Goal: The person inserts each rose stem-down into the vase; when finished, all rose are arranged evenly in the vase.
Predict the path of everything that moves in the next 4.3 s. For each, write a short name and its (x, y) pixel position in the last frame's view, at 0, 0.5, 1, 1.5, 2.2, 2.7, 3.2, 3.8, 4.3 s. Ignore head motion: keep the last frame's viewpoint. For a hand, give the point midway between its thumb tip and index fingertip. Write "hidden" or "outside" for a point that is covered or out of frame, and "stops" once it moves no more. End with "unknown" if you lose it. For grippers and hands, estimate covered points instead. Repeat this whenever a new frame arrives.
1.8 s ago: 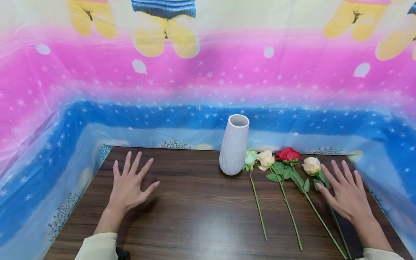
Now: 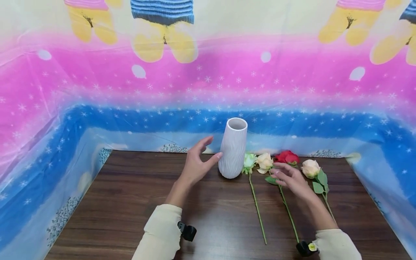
pale green rose: (250, 176) (250, 176) (250, 176) (250, 175) (253, 174) (253, 174) (254, 173) (256, 168) (261, 149)
left hand: (213, 144) (226, 134) (231, 128) (233, 127) (234, 128) (234, 130) stops
right hand: (267, 164) (253, 172) (246, 182) (246, 184) (248, 181) (248, 180) (248, 180) (249, 173) (253, 157)

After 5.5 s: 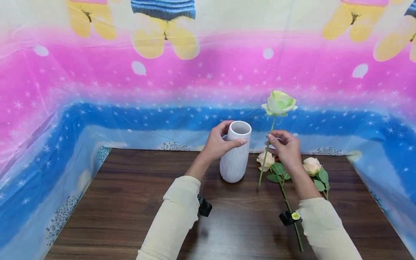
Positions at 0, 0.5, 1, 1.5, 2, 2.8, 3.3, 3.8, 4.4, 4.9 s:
pale green rose: (273, 125) (279, 110) (289, 94) (310, 80) (330, 71) (325, 64) (304, 69) (274, 80) (251, 92) (243, 99)
right hand: (261, 134) (265, 121) (272, 107) (288, 92) (303, 81) (304, 71) (282, 78) (258, 91) (240, 105) (234, 113)

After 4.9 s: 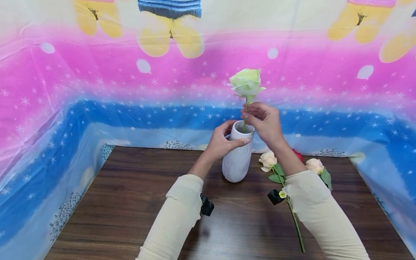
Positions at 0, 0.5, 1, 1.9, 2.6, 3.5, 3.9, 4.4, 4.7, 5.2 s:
pale green rose: (247, 98) (243, 103) (233, 116) (237, 121) stops
right hand: (238, 112) (235, 115) (234, 121) (246, 128) (269, 139) (278, 160) (275, 168) (273, 174) stops

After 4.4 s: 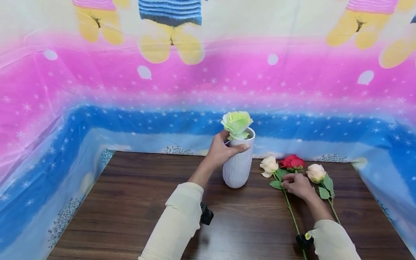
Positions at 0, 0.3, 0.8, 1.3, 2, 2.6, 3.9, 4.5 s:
peach rose: (283, 187) (281, 187) (283, 186) (282, 183) (281, 176) (280, 167) (293, 134) (300, 115)
right hand: (274, 179) (272, 181) (274, 180) (273, 176) (271, 166) (271, 156) (289, 126) (299, 106)

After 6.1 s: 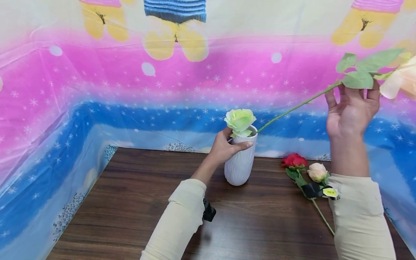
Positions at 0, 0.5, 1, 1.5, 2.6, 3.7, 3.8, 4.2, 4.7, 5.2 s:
peach rose: (351, 79) (319, 81) (297, 85) (280, 92) (261, 112) (266, 113) stops
right hand: (341, 75) (308, 76) (282, 83) (262, 97) (245, 121) (254, 127) (255, 128) (259, 136) (282, 151) (303, 169)

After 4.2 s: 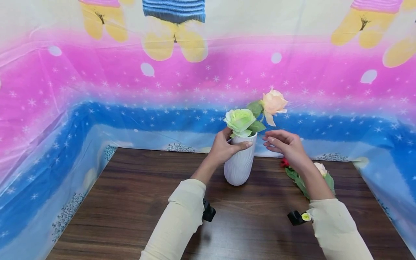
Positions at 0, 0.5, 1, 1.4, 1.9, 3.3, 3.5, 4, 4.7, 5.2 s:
red rose: (301, 184) (301, 184) (301, 184) (301, 184) (304, 187) (301, 180) (301, 177) (306, 166) (312, 157) (312, 155)
right hand: (259, 136) (281, 152) (302, 169) (308, 190) (308, 207) (302, 197) (301, 193) (297, 184) (297, 173) (296, 165)

